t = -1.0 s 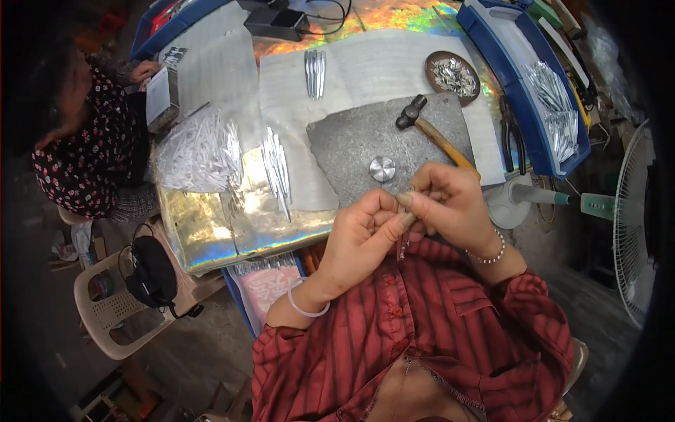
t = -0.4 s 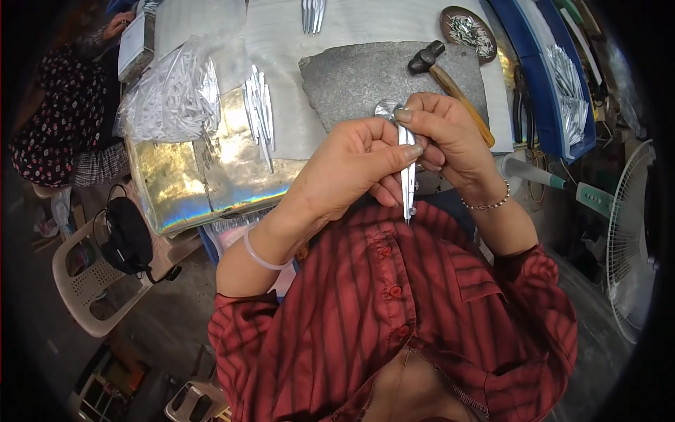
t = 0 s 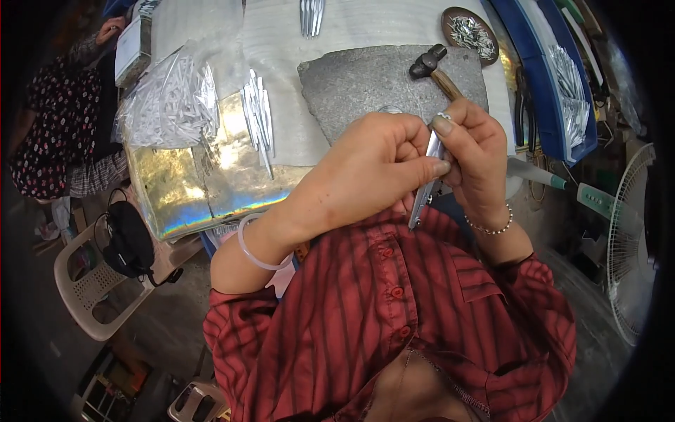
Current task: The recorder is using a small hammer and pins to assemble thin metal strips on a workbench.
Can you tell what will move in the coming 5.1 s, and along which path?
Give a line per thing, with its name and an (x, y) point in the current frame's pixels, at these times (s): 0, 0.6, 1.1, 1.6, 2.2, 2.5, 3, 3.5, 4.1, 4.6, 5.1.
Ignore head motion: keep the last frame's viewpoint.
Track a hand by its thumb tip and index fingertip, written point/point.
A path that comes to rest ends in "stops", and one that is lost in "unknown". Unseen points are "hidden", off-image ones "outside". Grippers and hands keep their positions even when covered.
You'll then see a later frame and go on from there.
thin metal strip with small knob: (429, 177) (447, 177) (447, 168) (508, 121) (500, 104) stops
thin tapered metal strip: (424, 176) (444, 175) (445, 166) (417, 125) (419, 169) (400, 180) (396, 181) (398, 179) (295, 73) (300, 18) (296, 10)
left hand: (445, 166)/(426, 171) (466, 169)/(449, 174) (469, 161)/(454, 165) (412, 121)/(408, 110) (407, 177)/(400, 168) (400, 196)/(396, 187) (396, 192)/(395, 186) (395, 185)/(394, 181) (283, 60)/(288, 57) (301, 7)/(293, 3) (234, 117)/(232, 110)
right hand: (438, 120)/(445, 134) (465, 128)/(467, 140) (468, 124)/(469, 136) (513, 88)/(515, 93) (431, 149)/(424, 139) (399, 157)/(399, 158) (387, 156)/(391, 155) (386, 149)/(391, 152) (411, 143)/(410, 114) (415, 142)/(421, 131) (418, 137)/(420, 127)

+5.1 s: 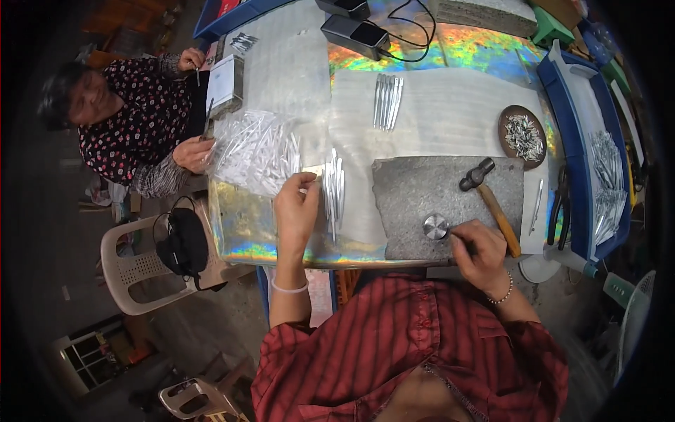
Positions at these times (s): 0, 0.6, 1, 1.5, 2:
small wooden-handled hammer: (491, 204) (491, 204) (490, 198) (532, 133) (542, 126)
thin tapered metal strip: hidden (325, 199) (338, 240) (392, 238) (374, 227)
left hand: (314, 184)/(313, 177) (308, 201)/(308, 195) (346, 244)/(333, 225) (399, 233)/(405, 224) (393, 230)/(396, 222)
right hand: (455, 238)/(458, 232) (467, 238)/(471, 228) (502, 218)/(503, 198) (530, 144)/(534, 141) (530, 131)/(535, 135)

